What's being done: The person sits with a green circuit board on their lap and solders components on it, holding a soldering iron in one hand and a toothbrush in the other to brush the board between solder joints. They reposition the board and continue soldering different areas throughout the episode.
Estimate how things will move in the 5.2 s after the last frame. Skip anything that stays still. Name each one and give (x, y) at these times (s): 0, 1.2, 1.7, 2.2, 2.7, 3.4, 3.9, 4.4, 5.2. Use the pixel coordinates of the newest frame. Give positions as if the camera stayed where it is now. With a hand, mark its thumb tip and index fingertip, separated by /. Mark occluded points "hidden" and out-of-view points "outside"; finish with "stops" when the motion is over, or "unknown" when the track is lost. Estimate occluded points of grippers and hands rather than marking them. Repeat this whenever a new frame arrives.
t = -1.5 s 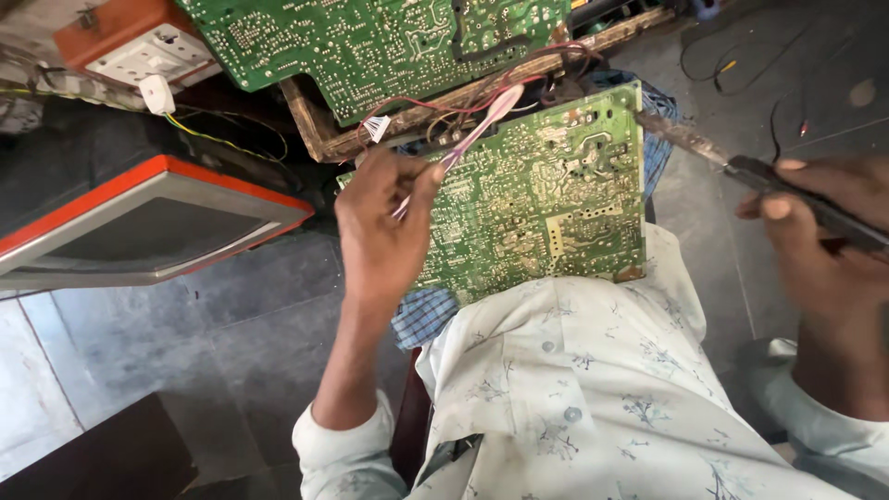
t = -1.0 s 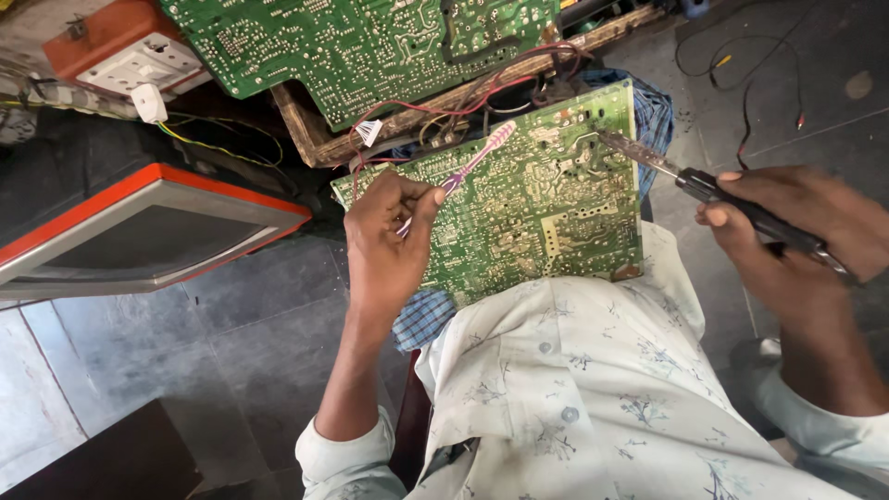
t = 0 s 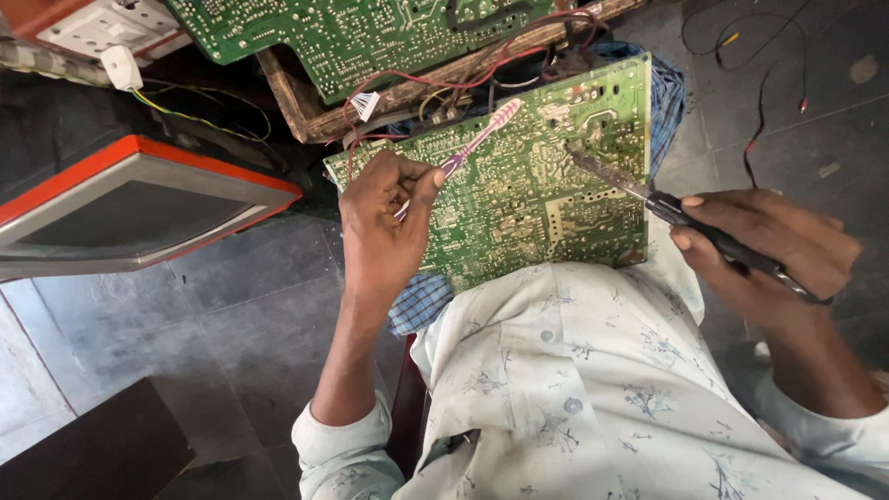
black-handled soldering iron: (670, 210) (702, 191) (703, 195) (710, 187) (700, 195) (688, 202) (686, 204) (690, 191) (685, 197)
pink and purple toothbrush: (457, 160) (504, 166) (510, 165) (516, 167) stops
left hand: (441, 174)/(430, 176) (485, 179)/(473, 181) (492, 178)/(481, 179) (498, 180)/(484, 182) stops
right hand: (673, 227)/(700, 206) (742, 210)/(737, 193) (723, 221)/(730, 201) (743, 206)/(732, 189) (717, 217)/(727, 197) (697, 226)/(711, 209) (692, 226)/(707, 208) (710, 214)/(716, 185) (692, 219)/(706, 205)

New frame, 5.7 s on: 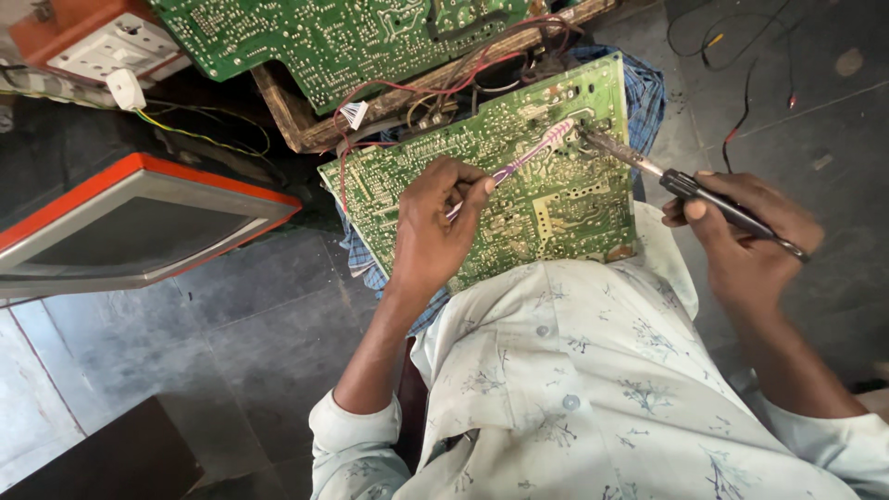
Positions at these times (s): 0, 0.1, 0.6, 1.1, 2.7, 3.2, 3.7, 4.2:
black-handled soldering iron: (674, 181) (673, 182) (685, 166) (675, 168) hidden hidden hidden (697, 179)
pink and purple toothbrush: (507, 171) (506, 170) (506, 172) (504, 171) (477, 160) (473, 167) (493, 157) (503, 150)
left hand: (489, 183)/(479, 184) (488, 184)/(478, 184) (489, 183)/(480, 183) (488, 184)/(480, 184) (460, 173)/(456, 177) (459, 178)/(450, 180) (479, 172)/(470, 169) (483, 165)/(481, 156)
right hand: (686, 197)/(692, 183) (689, 198)/(695, 182) (710, 177)/(709, 166) (708, 173)/(696, 164) outside unknown

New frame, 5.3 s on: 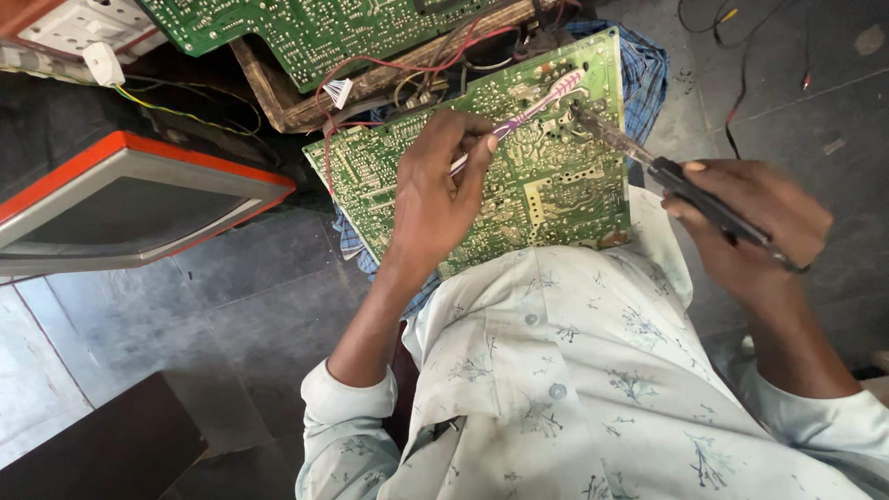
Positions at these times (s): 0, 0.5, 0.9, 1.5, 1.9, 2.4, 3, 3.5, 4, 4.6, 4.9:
black-handled soldering iron: (665, 171) (658, 171) (661, 171) (658, 173) (795, 170) (750, 161) (685, 164) stops
pink and purple toothbrush: (511, 124) (516, 123) (519, 119) (519, 117) (476, 146) (474, 155) (449, 155) (450, 153) (453, 152) stops
left hand: (491, 138)/(486, 131) (495, 134)/(489, 129) (496, 128)/(491, 124) (497, 125)/(493, 124) (474, 159)/(467, 157) (453, 160)/(451, 173) (433, 169)/(436, 173) (438, 168)/(439, 173) (440, 167)/(443, 170) stops
right hand: (661, 197)/(688, 166) (652, 206)/(686, 165) (653, 204)/(685, 164) (658, 203)/(688, 171) (819, 208)/(830, 182) (783, 189)/(794, 166) (726, 170)/(711, 166) (724, 165)/(710, 158) (733, 162)/(716, 166) stops

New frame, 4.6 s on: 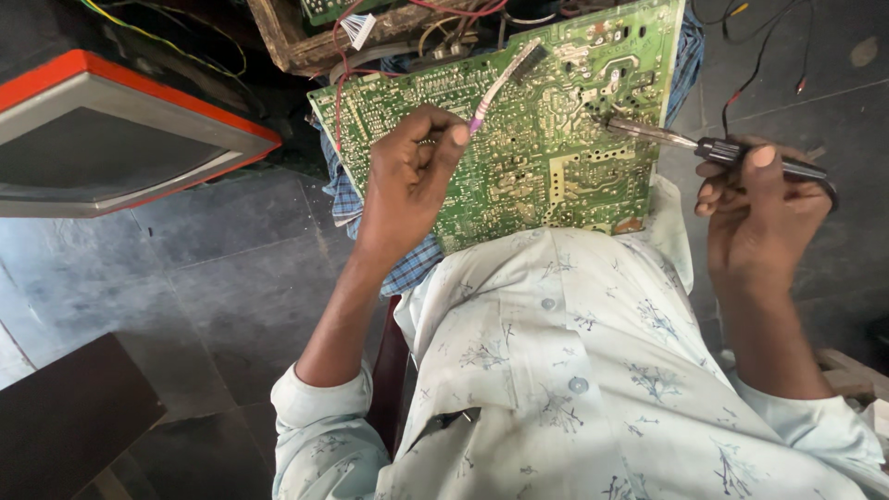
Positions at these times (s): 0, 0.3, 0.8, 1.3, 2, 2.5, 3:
black-handled soldering iron: (711, 149) (709, 148) (710, 142) (711, 143) (722, 140) (794, 59) outside
right hand: (760, 156)/(737, 164) (757, 157)/(733, 163) (760, 146)/(731, 157) (761, 146)/(731, 160) (778, 138)/(751, 174) (875, 53)/(823, 91) outside

